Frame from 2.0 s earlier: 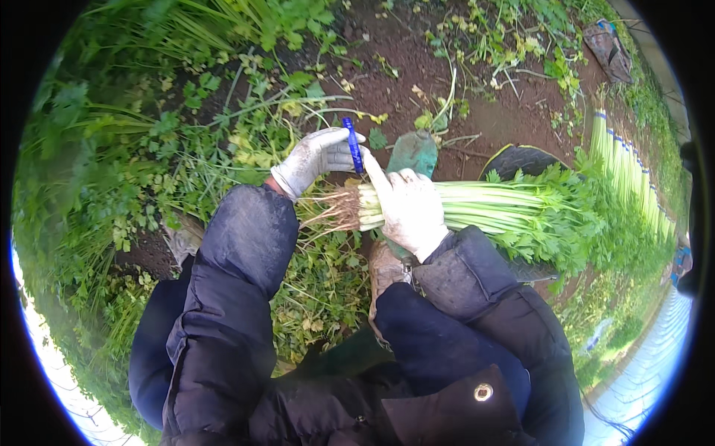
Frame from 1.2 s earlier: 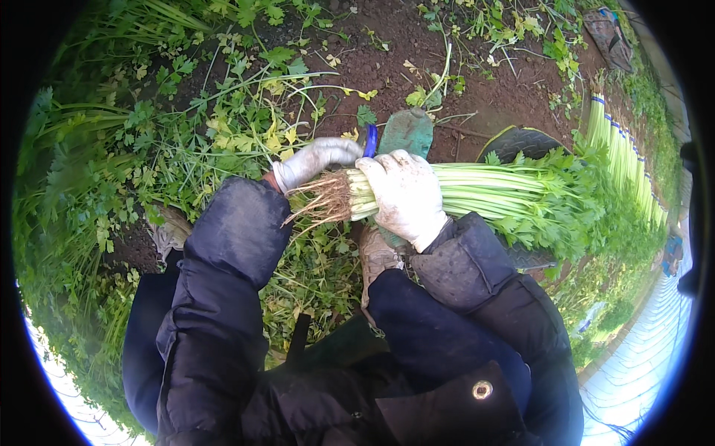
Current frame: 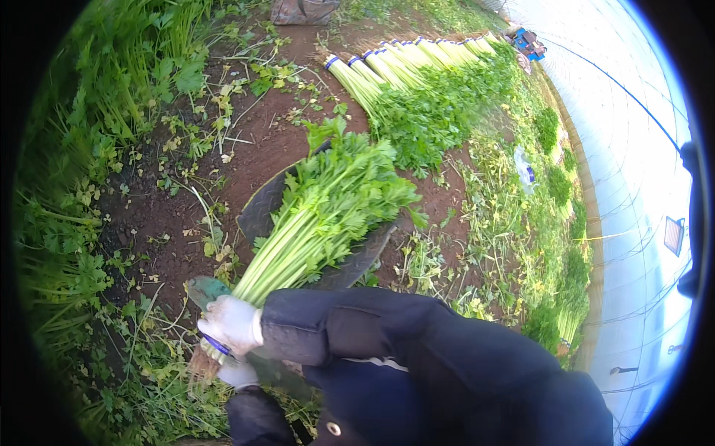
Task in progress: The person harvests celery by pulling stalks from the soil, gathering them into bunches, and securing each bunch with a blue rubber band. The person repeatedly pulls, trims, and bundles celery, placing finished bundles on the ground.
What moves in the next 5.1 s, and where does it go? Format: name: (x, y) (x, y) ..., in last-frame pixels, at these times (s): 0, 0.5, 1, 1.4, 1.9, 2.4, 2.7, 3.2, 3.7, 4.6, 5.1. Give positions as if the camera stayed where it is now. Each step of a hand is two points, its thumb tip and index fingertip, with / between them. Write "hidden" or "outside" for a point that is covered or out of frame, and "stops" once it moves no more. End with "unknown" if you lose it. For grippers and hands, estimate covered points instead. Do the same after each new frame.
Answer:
celery bundle with blue band: (293, 245) (292, 247) (287, 253) (283, 265) (278, 270) (278, 273) (280, 271) (283, 271) (294, 256) (279, 244) (272, 243)
roll of blue tape: (151, 330) (165, 355) (191, 358) (217, 359) (190, 333) (167, 306) (214, 332) (182, 332) hidden hidden (225, 397)
left hand: (227, 342)/(222, 345) (189, 343)/(188, 342) (218, 338)/(226, 335) (227, 370)/(241, 354) (221, 342)/(229, 334) (179, 324)/(183, 306) (211, 336)/(220, 331) (198, 350)/(199, 321) (230, 351)/(238, 349) (221, 351)/(223, 347) (223, 409)/(235, 416)
right hand: (230, 343)/(214, 328) (215, 339)/(208, 327) (225, 346)/(211, 331) (226, 335)/(213, 327) (230, 335)/(218, 326) (230, 331)/(222, 325) (233, 335)/(221, 328) (229, 333)/(220, 326) (234, 344)/(213, 331) (215, 341)/(203, 328) (204, 336)/(200, 327)

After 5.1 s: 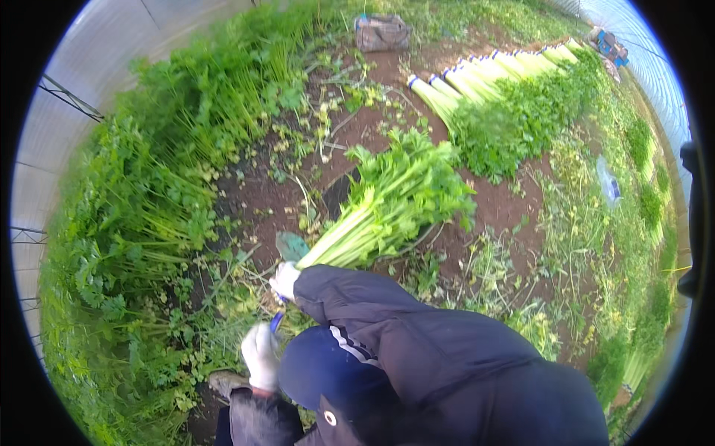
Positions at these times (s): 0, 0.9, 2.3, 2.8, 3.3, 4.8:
celery bundle with blue band: (355, 229) (135, 383) outside (478, 205) (524, 147) hidden
roll of blue tape: (275, 324) (319, 385) stops
left hand: (268, 333)/(275, 344) (186, 391)/(119, 338) unknown

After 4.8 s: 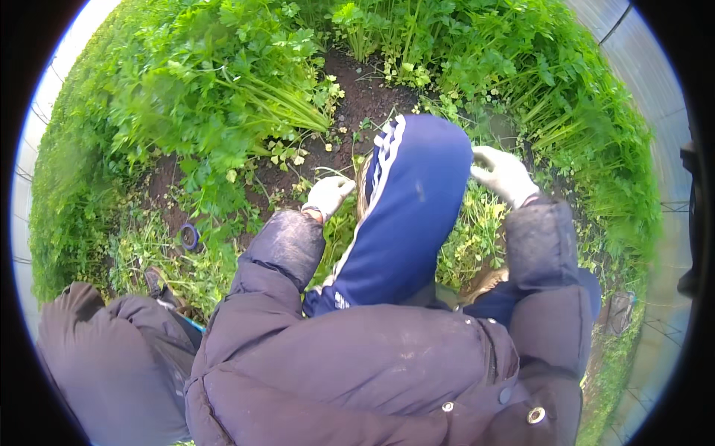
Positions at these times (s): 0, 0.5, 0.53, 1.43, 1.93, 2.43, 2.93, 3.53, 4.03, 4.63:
loose bunch of celery with roots: (268, 98) (250, 130) (245, 132) (238, 152) (223, 156) (229, 167) (259, 164) (340, 165) outside (575, 143)
left hand: (354, 181)/(348, 185) (320, 139)/(325, 129) (314, 138)/(319, 128) (298, 149)/(302, 132) (295, 140)/(291, 141) (312, 147)/(307, 148) (312, 153)/(304, 150) (343, 155)/(333, 149) outside (607, 130)/(602, 81)
right hand: (475, 166)/(476, 147) (409, 189)/(410, 178) (407, 189)/(408, 179) (403, 189)/(402, 180) (405, 197)/(405, 189) (417, 207)/(418, 199) (424, 201)/(426, 193) (425, 177)/(425, 170) (474, 75)/(479, 47) (587, 148)/(588, 124)

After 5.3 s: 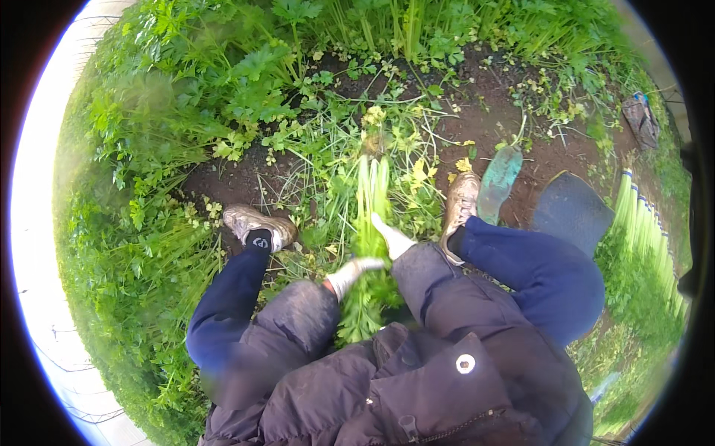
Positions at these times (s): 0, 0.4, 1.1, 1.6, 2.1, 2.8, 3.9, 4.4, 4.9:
loose bunch of celery with roots: (371, 217) (362, 191) (325, 215) (251, 213) (209, 226) (223, 231) (220, 243) (222, 235) (225, 237)
left hand: (384, 260)/(385, 257) (367, 246)/(370, 247) (327, 231)/(329, 234) (215, 284)/(217, 258) (155, 266)/(161, 223) (152, 263)/(170, 209) (151, 276)/(173, 220) (151, 271)/(173, 211) (156, 267)/(181, 213)
right hand: (368, 208)/(367, 215) (383, 166)/(365, 161) (348, 217)/(343, 244) (406, 145)/(384, 147) (277, 205)/(277, 182) (333, 162)/(312, 166) (384, 162)/(383, 158) (385, 145)/(377, 147) (390, 140)/(379, 142)

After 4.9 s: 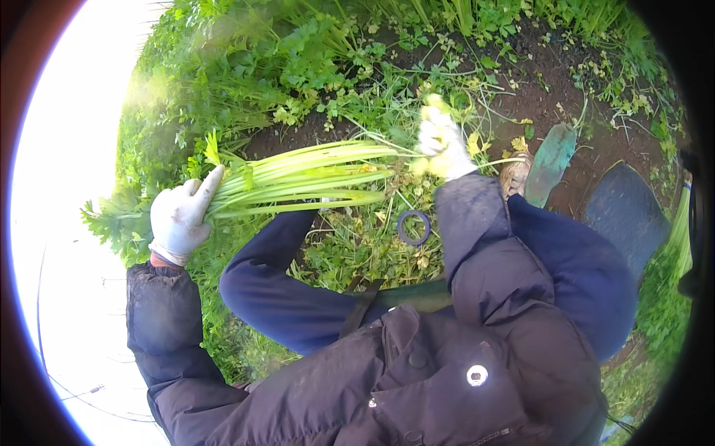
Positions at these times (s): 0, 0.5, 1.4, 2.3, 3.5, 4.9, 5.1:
loose bunch of celery with roots: (263, 186) (299, 195) (287, 170) (292, 106) (373, 204) (379, 201) (379, 202)
left hand: (199, 209)/(224, 162) (242, 202)/(284, 158) (222, 198)/(254, 145) (244, 145)/(247, 112) (357, 227)/(363, 234) stops
right hand: (431, 107)/(422, 108) (348, 146)/(342, 147) (371, 162)/(378, 157) (464, 131)/(474, 123) (411, 173)/(411, 164) (439, 142)/(446, 142) (460, 106)/(469, 106)

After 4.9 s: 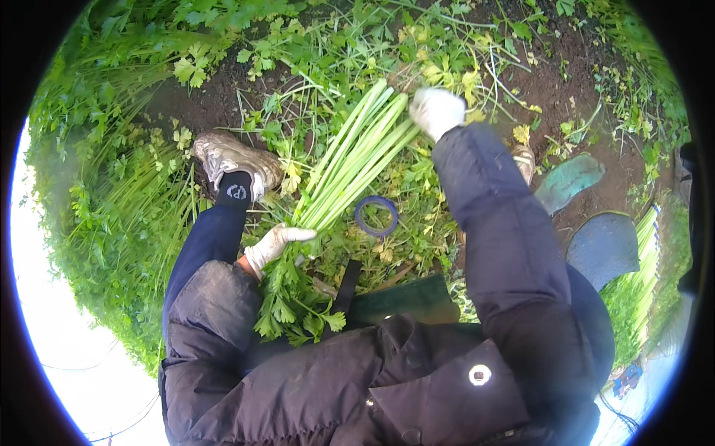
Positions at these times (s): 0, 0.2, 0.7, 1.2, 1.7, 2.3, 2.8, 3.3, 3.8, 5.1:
loose bunch of celery with roots: (333, 187) (333, 187) (358, 194) (350, 221) (307, 252) (404, 240) (305, 273) outside (649, 272) hidden
left hand: (312, 230)/(318, 232) (313, 232)/(320, 231) (343, 268)/(348, 244) (386, 241)/(375, 158) (347, 279)/(354, 248) (352, 276)/(362, 235) (329, 238)/(336, 181) (364, 238)/(362, 210) (236, 219)/(235, 171) (203, 180)/(196, 172)
right hand: (415, 103)/(423, 103) (458, 66)/(467, 65) (427, 93)/(380, 83) (321, 162)/(308, 93) (478, 51)/(482, 33) (613, 267)/(573, 75) (201, 360)/(180, 309) unknown

